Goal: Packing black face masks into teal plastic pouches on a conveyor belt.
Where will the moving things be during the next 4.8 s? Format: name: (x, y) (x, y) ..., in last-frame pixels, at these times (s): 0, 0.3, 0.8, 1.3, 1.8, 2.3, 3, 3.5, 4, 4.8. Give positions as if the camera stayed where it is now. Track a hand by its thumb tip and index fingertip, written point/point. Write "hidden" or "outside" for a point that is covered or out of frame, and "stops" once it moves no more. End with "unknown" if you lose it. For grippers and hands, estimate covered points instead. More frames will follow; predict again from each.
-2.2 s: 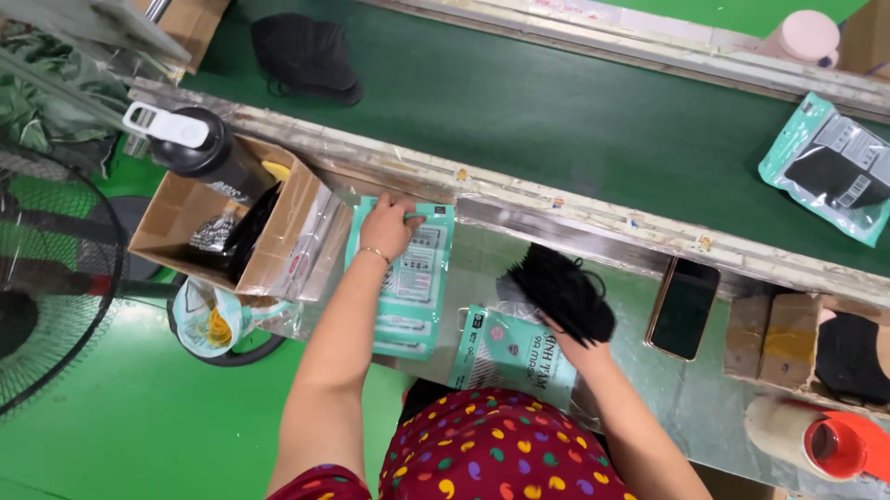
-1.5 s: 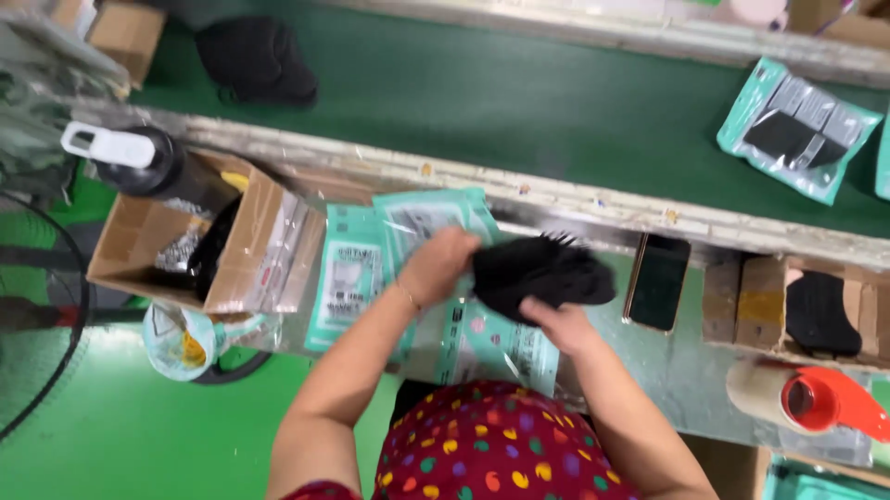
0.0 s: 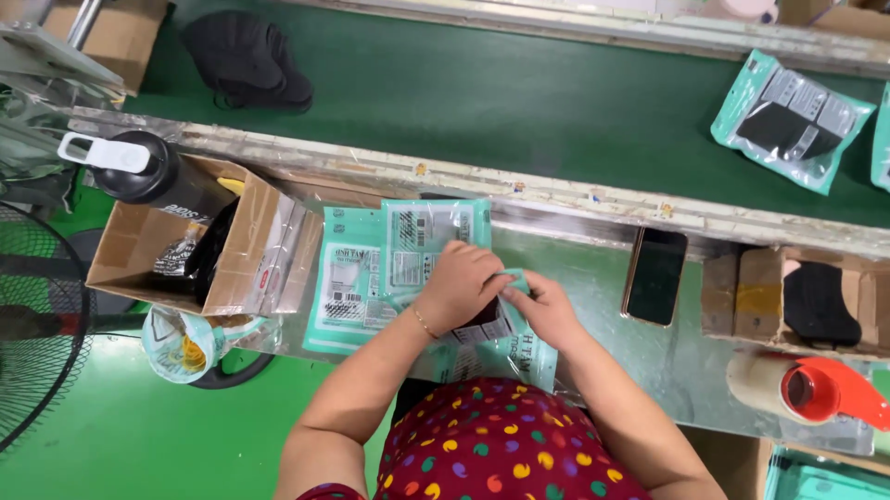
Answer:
stack of black face masks: (477, 314) (477, 321) (474, 333) (652, 219) hidden hidden (847, 206) stops
teal plastic pouch: (473, 308) (480, 317) (479, 327) (659, 216) (820, 200) stops
stack of black face masks: (246, 60) (246, 60) (246, 60) (246, 60) (246, 60) (246, 60) (400, 105) (507, 271) (520, 297) (500, 280)
teal plastic pouch: (434, 239) (434, 239) (434, 239) (436, 248) (442, 270) (369, 251) (359, 251) stops
left hand: (507, 281)/(496, 279) (503, 283)/(492, 277) (501, 286)/(488, 283) (449, 228)/(445, 213) (423, 250)/(413, 217) (370, 267)/(363, 237) (417, 150)/(426, 132) (499, 307)/(486, 231) (485, 302)/(485, 244) (457, 298)/(472, 236)
right hand: (505, 296)/(501, 278) (505, 294)/(502, 288) (504, 298)/(503, 291) (667, 263)/(662, 260) (620, 268)/(612, 268) (535, 281)/(532, 277) (518, 281)/(530, 254) (508, 307)/(549, 240) (518, 308)/(526, 268) (501, 311)/(525, 252)

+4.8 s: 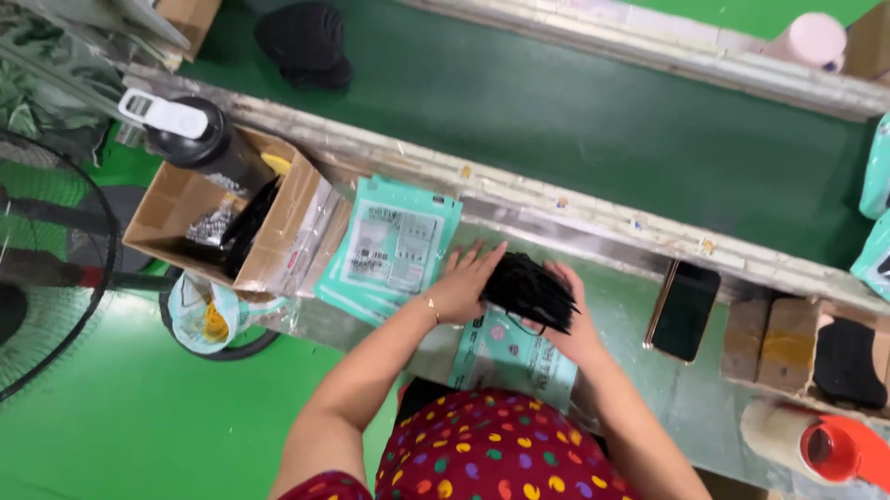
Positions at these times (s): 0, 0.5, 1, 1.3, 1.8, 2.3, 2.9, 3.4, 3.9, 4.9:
stack of black face masks: (530, 290) (536, 305) (538, 291) (538, 298) (561, 288) (525, 304) (497, 315) (507, 329) (513, 303) hidden
teal plastic pouch: (396, 243) (404, 242) (407, 245) (459, 253) (494, 266) (489, 313) (505, 310) (523, 332) (538, 298) hidden
stack of black face masks: (302, 44) (302, 44) (302, 44) (302, 44) (302, 44) (302, 44) (302, 44) (302, 44) (302, 44) (462, 82)
left hand: (481, 302)/(505, 242) (423, 212)/(423, 201) (412, 214)/(399, 201) (469, 272)/(476, 259) (510, 292)/(510, 268) (515, 274)/(513, 271) (510, 261)/(509, 258) (529, 299)/(520, 295) (534, 270)/(525, 260) (455, 127)/(461, 116)
right hand: (524, 321)/(557, 264) (537, 316)/(538, 286) (547, 318)/(550, 289) (529, 322)/(536, 292) (525, 310)/(526, 292) (519, 329)/(515, 301) (529, 322)/(524, 308) (537, 308)/(538, 303) (563, 311)/(569, 312) (619, 291)/(640, 269)

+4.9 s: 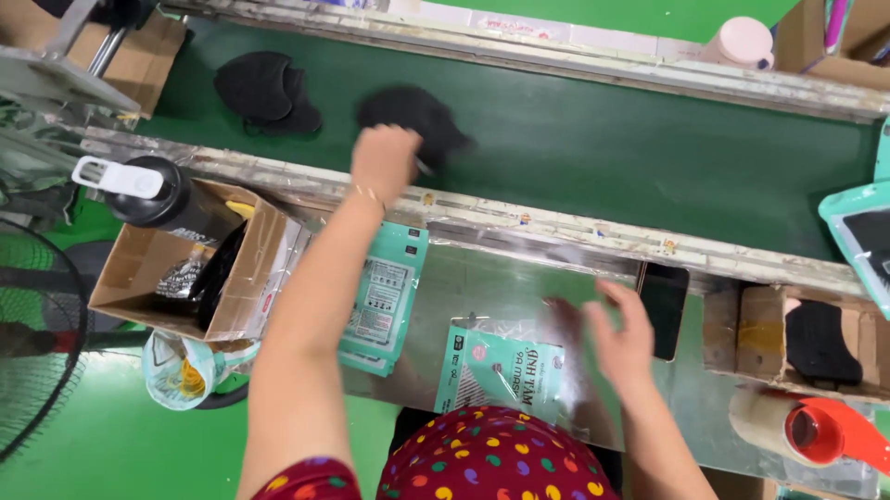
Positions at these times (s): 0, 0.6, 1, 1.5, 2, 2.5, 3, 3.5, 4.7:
stack of black face masks: (413, 122) (529, 311) (535, 317) (538, 310) (566, 288) (537, 308) (518, 324) hidden (577, 358)
teal plastic pouch: (385, 292) (385, 292) (385, 292) (384, 305) (477, 309) (471, 343) (469, 342) (517, 369) (869, 479)
left hand: (415, 162)/(420, 151) (507, 348)/(499, 268) (427, 281)/(437, 265) (409, 268)/(399, 260) (486, 326)/(496, 321) (456, 269)/(447, 259) (486, 291)/(482, 292) (520, 329)/(523, 326) (512, 288)/(500, 285)
right hand: (588, 305)/(606, 281) (515, 339)/(554, 279) (531, 322)/(529, 302) (522, 337)/(524, 316) (534, 303)/(539, 293) (512, 332)/(512, 317) (498, 344)/(499, 321) (490, 358)/(486, 349) (579, 345)/(589, 339)

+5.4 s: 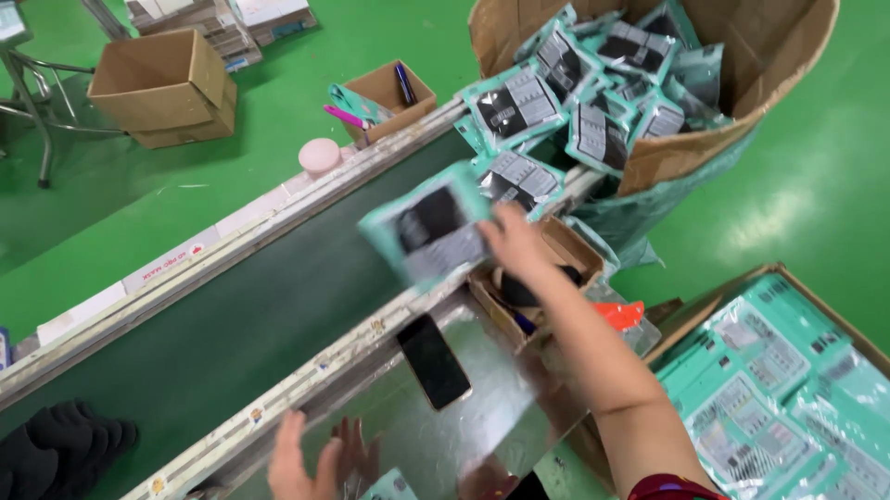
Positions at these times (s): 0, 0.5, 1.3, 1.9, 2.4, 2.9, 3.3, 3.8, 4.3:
teal plastic pouch: (517, 181) (574, 153) hidden hidden hidden hidden hidden hidden hidden
stack of black face masks: (501, 114) (575, 57) hidden hidden hidden hidden hidden hidden hidden
teal plastic pouch: (510, 108) (562, 71) hidden hidden hidden hidden hidden hidden hidden
stack of black face masks: (428, 219) (492, 110) hidden hidden hidden hidden hidden hidden hidden
teal plastic pouch: (431, 226) (496, 121) hidden hidden hidden hidden hidden hidden hidden
stack of black face masks: (63, 449) (63, 449) (63, 449) (63, 449) (93, 469) (333, 499) outside (369, 481) (351, 469)
right hand: (476, 231)/(482, 213) (498, 152)/(473, 135) (441, 283)/(432, 275) (373, 497)/(359, 491) outside/(313, 464) outside/(322, 450) outside/(325, 493) (378, 493)/(364, 469) outside/(341, 497)

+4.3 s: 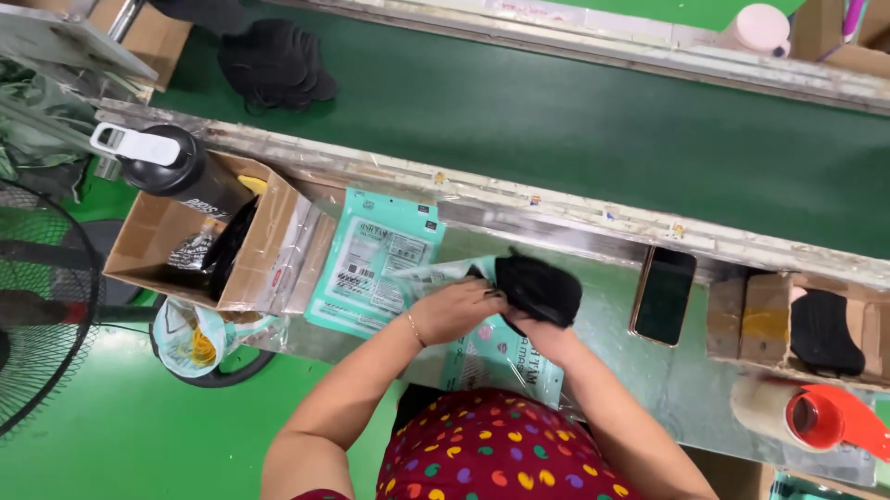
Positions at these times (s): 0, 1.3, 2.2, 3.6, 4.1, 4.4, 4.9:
stack of black face masks: (535, 289) (482, 339) (479, 309) (771, 158) stops
teal plastic pouch: (448, 289) (494, 334) (494, 297) (775, 153) stops
stack of black face masks: (275, 64) (275, 64) (275, 64) (527, 278) (521, 310) (538, 291) (533, 300)
teal plastic pouch: (373, 261) (373, 261) (373, 261) (373, 261) (373, 261) (378, 265) (426, 260)
left hand: (483, 315)/(499, 306) (511, 306)/(501, 298) (490, 280)/(482, 270) (495, 301)/(495, 243) (492, 306)/(501, 268) (408, 227)/(405, 215) (463, 279)/(458, 268)
right hand: (509, 311)/(511, 297) (514, 308)/(515, 304) (531, 305)/(534, 304) (533, 307)/(551, 257) (515, 323)/(525, 285) (528, 314)/(531, 298) (513, 337)/(509, 303)

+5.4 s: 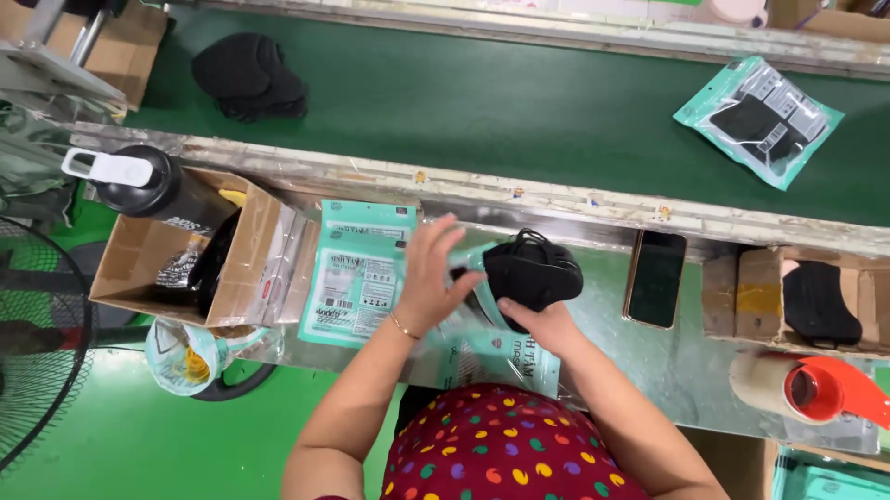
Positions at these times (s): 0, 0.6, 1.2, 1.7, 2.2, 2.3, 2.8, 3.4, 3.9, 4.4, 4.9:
stack of black face masks: (528, 278) (462, 309) (483, 329) (474, 311) (764, 109) stops
teal plastic pouch: (456, 294) (463, 301) (488, 324) (485, 307) (767, 102) stops
stack of black face masks: (249, 76) (249, 76) (249, 76) (249, 76) (249, 76) (249, 76) (445, 138) (523, 281) (522, 292) (521, 286) (528, 280)
teal plastic pouch: (356, 285) (356, 285) (356, 285) (356, 285) (356, 285) (356, 285) (356, 285) (356, 285) (358, 282) (381, 271) (465, 280)
left hand: (479, 270)/(458, 234) (472, 250)/(461, 258) (499, 292)/(496, 292) (478, 276)/(472, 275) (380, 155)/(341, 119) (380, 120)/(313, 76) (448, 179)/(468, 167) (503, 344)/(503, 255) (383, 242)/(379, 232) (429, 267)/(421, 263) (488, 311)/(488, 295)
right hand: (503, 304)/(503, 280) (504, 322)/(500, 314) (507, 297)/(506, 289) (515, 296)/(531, 297) (605, 250)/(605, 247) (550, 288)/(553, 276) (526, 285)/(560, 248) (511, 314)/(568, 247) (522, 312)/(523, 291) (512, 325)/(512, 308) (498, 310)/(495, 287)

